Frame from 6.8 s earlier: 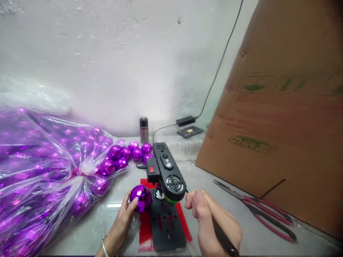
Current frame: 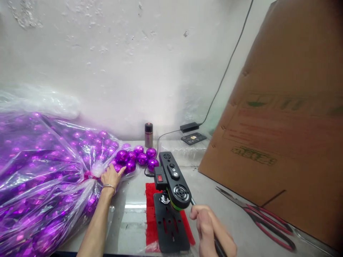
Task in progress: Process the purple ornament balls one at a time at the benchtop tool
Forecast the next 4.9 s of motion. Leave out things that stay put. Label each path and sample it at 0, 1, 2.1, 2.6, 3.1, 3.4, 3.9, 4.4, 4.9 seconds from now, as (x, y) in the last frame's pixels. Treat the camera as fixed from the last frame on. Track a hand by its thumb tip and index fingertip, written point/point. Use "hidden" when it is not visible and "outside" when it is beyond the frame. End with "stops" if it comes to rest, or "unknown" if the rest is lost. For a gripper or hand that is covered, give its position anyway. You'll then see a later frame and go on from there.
purple faceted ornament ball: (115, 168) (138, 204) (165, 219) (157, 213) (162, 217) (164, 218) (156, 214) (163, 217) (171, 223)
black-handled drill press lever: (216, 243) (222, 244) (221, 241) stops
left hand: (122, 167)/(113, 166) (130, 196)/(135, 192) (170, 227)/(159, 204) (155, 211)/(153, 200) (165, 222)/(157, 202) (166, 225)/(158, 202) (155, 212)/(151, 201) (167, 223)/(158, 203) (174, 231)/(164, 204)
right hand: (204, 210)/(191, 224) (201, 204)/(194, 223) (202, 204)/(196, 223) (203, 204)/(196, 222) (203, 204)/(195, 223) (204, 205)/(195, 223) (204, 205)/(195, 224) (204, 205)/(196, 223) (203, 203)/(195, 221)

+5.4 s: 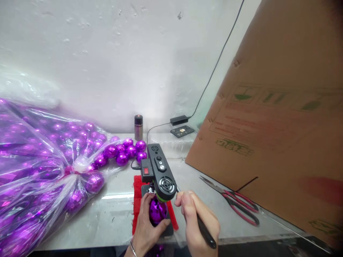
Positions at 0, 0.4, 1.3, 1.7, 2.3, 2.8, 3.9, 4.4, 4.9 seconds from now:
black-handled drill press lever: (203, 228) (200, 232) (197, 233) (197, 235) (197, 236) (196, 236) (201, 233) (199, 230) (198, 227)
right hand: (184, 193)/(177, 212) (186, 201)/(174, 215) (186, 209)/(177, 226) unknown

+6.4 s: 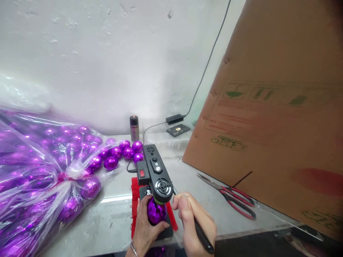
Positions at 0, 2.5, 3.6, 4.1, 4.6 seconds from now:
purple faceted ornament ball: (157, 212) (156, 212) (143, 235) hidden hidden
black-handled drill press lever: (200, 232) (193, 233) (199, 232) (197, 230) (194, 227)
left hand: (162, 219)/(150, 197) (162, 219)/(152, 198) (157, 240)/(142, 216) (116, 197)/(116, 186) (120, 160)/(113, 155)
right hand: (182, 196)/(174, 215) (185, 208)/(177, 231) (185, 196)/(178, 222) unknown

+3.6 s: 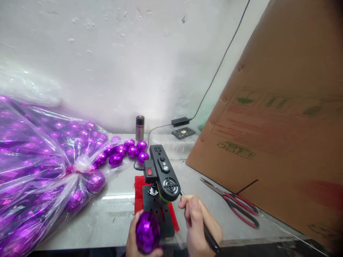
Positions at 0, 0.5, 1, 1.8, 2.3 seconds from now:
purple faceted ornament ball: (116, 160) (116, 160) (112, 159) (155, 214) (154, 213)
black-handled drill press lever: (207, 233) (204, 231) (202, 228) (207, 232) (208, 234)
left hand: (158, 240)/(144, 214) (121, 193)/(120, 183) (125, 158)/(119, 152) (158, 231)/(146, 201) (157, 227)/(148, 200)

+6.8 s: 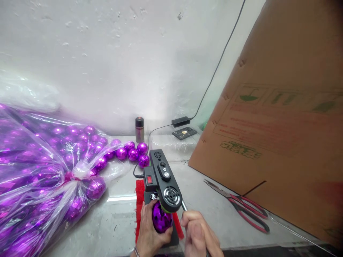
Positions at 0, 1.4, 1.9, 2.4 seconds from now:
purple faceted ornament ball: (144, 161) (144, 161) (147, 159) (136, 200)

